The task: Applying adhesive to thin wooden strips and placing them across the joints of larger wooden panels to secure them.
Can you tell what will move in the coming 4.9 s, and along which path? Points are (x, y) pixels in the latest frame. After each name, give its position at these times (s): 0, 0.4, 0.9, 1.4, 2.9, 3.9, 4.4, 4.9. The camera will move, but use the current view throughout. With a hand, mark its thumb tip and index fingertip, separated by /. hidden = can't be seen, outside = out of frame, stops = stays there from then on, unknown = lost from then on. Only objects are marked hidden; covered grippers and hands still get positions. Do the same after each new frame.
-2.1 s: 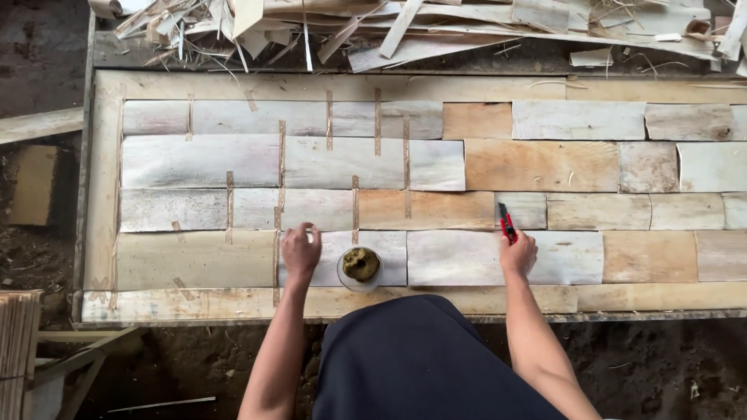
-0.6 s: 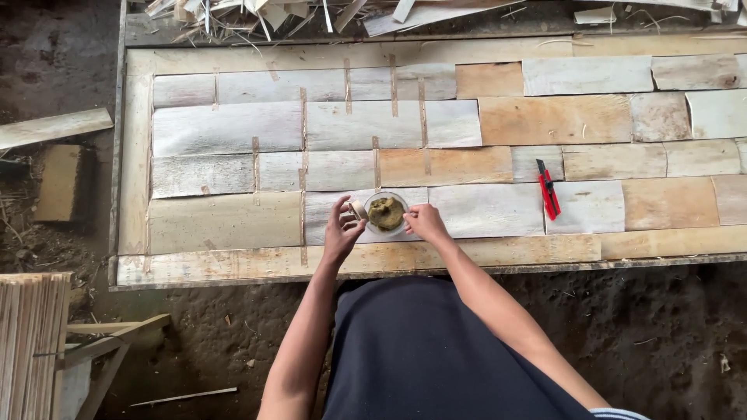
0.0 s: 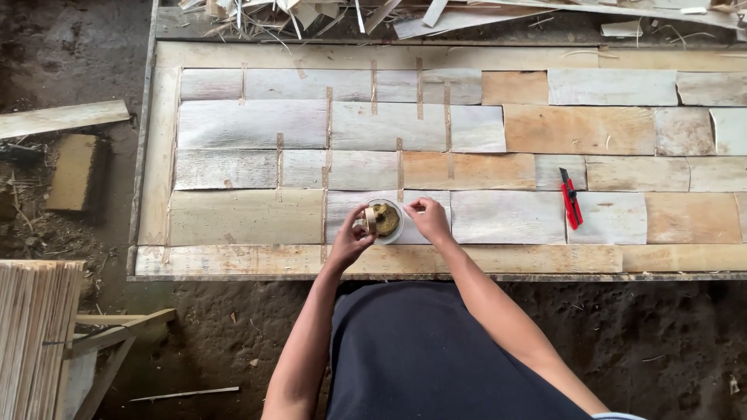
small roll of brown tape: (366, 222) (373, 220) (376, 220) (370, 221) (367, 224) (375, 231) stops
left hand: (379, 237)/(368, 204) (384, 237)/(373, 206) (387, 235)/(375, 208) (378, 235)/(371, 206) (378, 237)/(374, 211) (390, 248)/(393, 218) (391, 236)/(387, 218) (390, 243)/(388, 219)
right hand: (406, 209)/(407, 205) (377, 237)/(377, 210) (382, 230)/(384, 213) (377, 229)/(380, 214) (382, 220)/(385, 215) (388, 225)/(395, 201) (391, 226)/(401, 197) (389, 223)/(392, 210)

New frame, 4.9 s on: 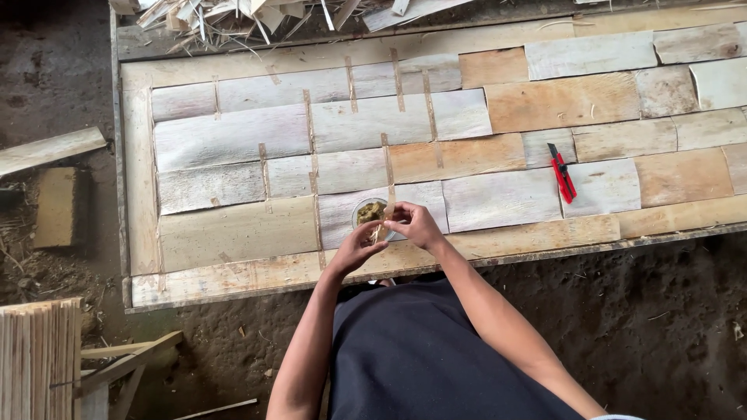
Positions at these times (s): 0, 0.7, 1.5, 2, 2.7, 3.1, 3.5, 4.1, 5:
perforated brown tape strip: (390, 209) (395, 205) (391, 203) (384, 210) (412, 192) (404, 201) (404, 206) (416, 199) (400, 192)
left hand: (388, 243)/(383, 220) (383, 241)/(381, 220) (383, 245)/(380, 217) (379, 244)/(377, 218) (383, 234)/(383, 220) (379, 231)/(382, 222) (377, 228)/(380, 223) (367, 222)/(381, 214) (375, 224)/(382, 224)
right hand: (384, 224)/(386, 210) (386, 213)/(385, 207) (379, 218)/(378, 210) (383, 219)/(381, 210) (381, 231)/(380, 223) (378, 233)/(374, 224) (377, 232)/(374, 224) (374, 224)/(372, 217) (374, 218)/(379, 212)

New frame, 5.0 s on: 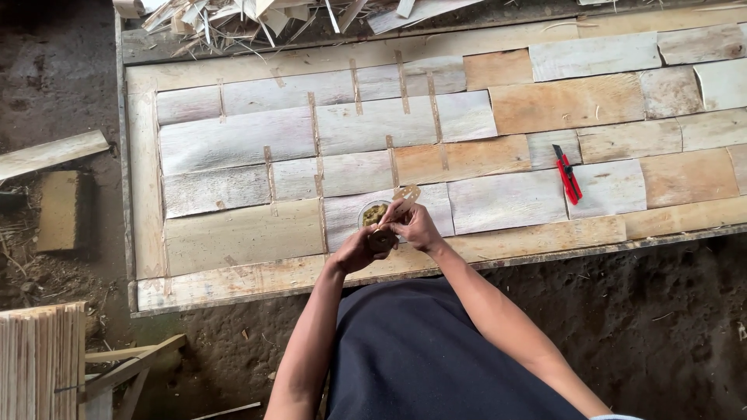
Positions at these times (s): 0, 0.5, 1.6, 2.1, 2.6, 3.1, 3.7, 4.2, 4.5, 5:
small roll of brown tape: (381, 240) (355, 236) (313, 238) stops
perforated brown tape strip: (406, 195) (413, 195) (365, 215) stops
left hand: (382, 226)/(388, 227) (352, 223)/(365, 221) (344, 216)/(344, 214) (378, 249)/(385, 222) (377, 253)/(379, 222) (376, 248)/(383, 222) (387, 249)/(384, 209) stops
right hand: (381, 221)/(386, 215) (398, 207)/(403, 204) (380, 220)/(377, 215) (385, 223)/(384, 221) (384, 227)/(388, 234) (385, 228)/(382, 231) (389, 228)/(381, 231) (387, 228)/(386, 229) stops

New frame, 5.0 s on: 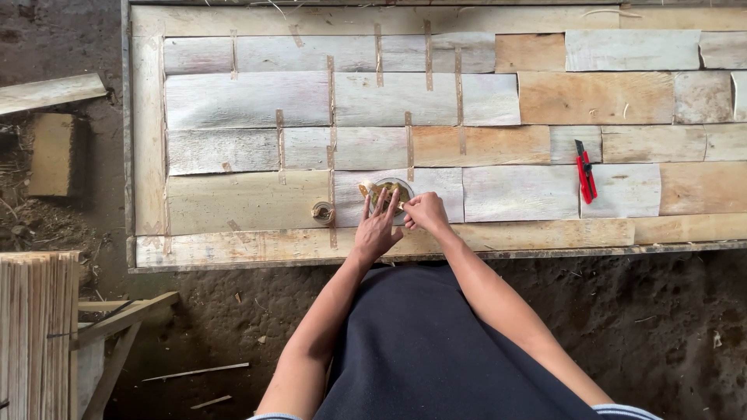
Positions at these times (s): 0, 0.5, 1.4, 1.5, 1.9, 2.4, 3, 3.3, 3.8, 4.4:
perforated brown tape strip: (377, 194) (373, 187) (406, 207) (410, 208) (421, 205) (475, 168) (446, 183) (445, 187) (436, 179) (419, 171)
clear bowl with brown sponge: (392, 199) (392, 199) (392, 199) (392, 199) (392, 199) (378, 186) (355, 180) stops
left hand: (400, 232)/(397, 189) (399, 230)/(396, 193) (398, 230)/(391, 186) (400, 230)/(394, 186) (399, 230)/(393, 187) (380, 210)/(383, 207) (437, 184)/(444, 177) (438, 192)/(443, 187) (432, 187)/(433, 171) (417, 168)/(411, 154)
right hand: (404, 207)/(404, 210) (407, 209)/(406, 211) (424, 216)/(425, 216) (427, 217)/(428, 217) (445, 209)/(445, 209) (482, 172)/(479, 175) (453, 170)/(453, 194) (449, 174)/(453, 195) (449, 167)/(452, 181) (433, 169)/(435, 161)

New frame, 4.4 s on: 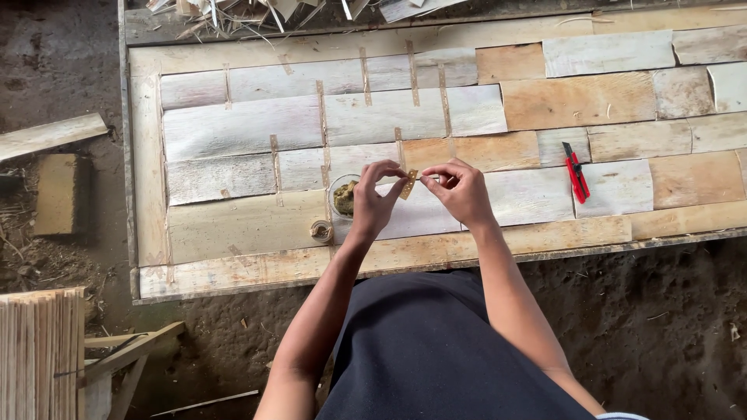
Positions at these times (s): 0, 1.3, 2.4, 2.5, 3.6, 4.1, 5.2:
perforated brown tape strip: (410, 183) (417, 181) (447, 195) (452, 196) (462, 207) stops
left hand: (407, 181)/(400, 168) (407, 204)/(410, 172) (423, 232)/(425, 201) (431, 242)/(430, 212) (464, 244)/(453, 239) stops
right hand: (423, 181)/(424, 173) (427, 175)/(430, 171) (472, 164)/(474, 163) (474, 163)/(475, 162) (461, 173)/(459, 170) stops

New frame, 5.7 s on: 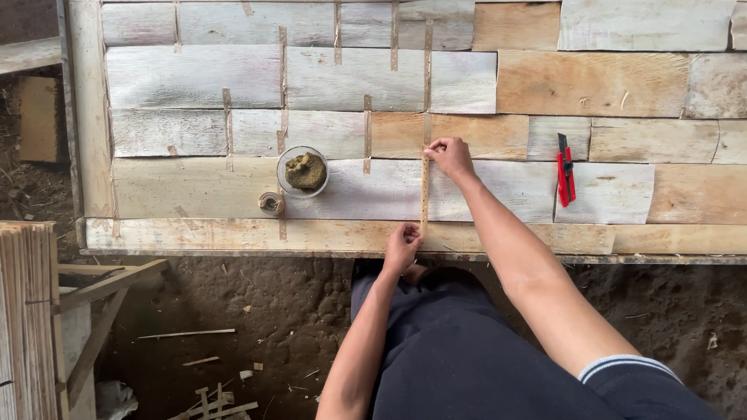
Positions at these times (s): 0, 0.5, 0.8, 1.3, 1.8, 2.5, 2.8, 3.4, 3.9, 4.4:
left hand: (422, 238)/(417, 227) (423, 239)/(417, 227) (423, 238)/(418, 228) (423, 238)/(418, 227) (422, 238)/(417, 229) (421, 239)/(415, 228) (421, 237)/(415, 228) (415, 231)/(416, 230) (400, 204)/(410, 191) (403, 196)/(412, 190)
right hand: (425, 155)/(426, 151) (425, 153)/(426, 150) (425, 154)/(429, 151) (425, 146)/(434, 145) (429, 184)/(431, 183) (425, 244)/(426, 240) (423, 246)/(425, 242) stops

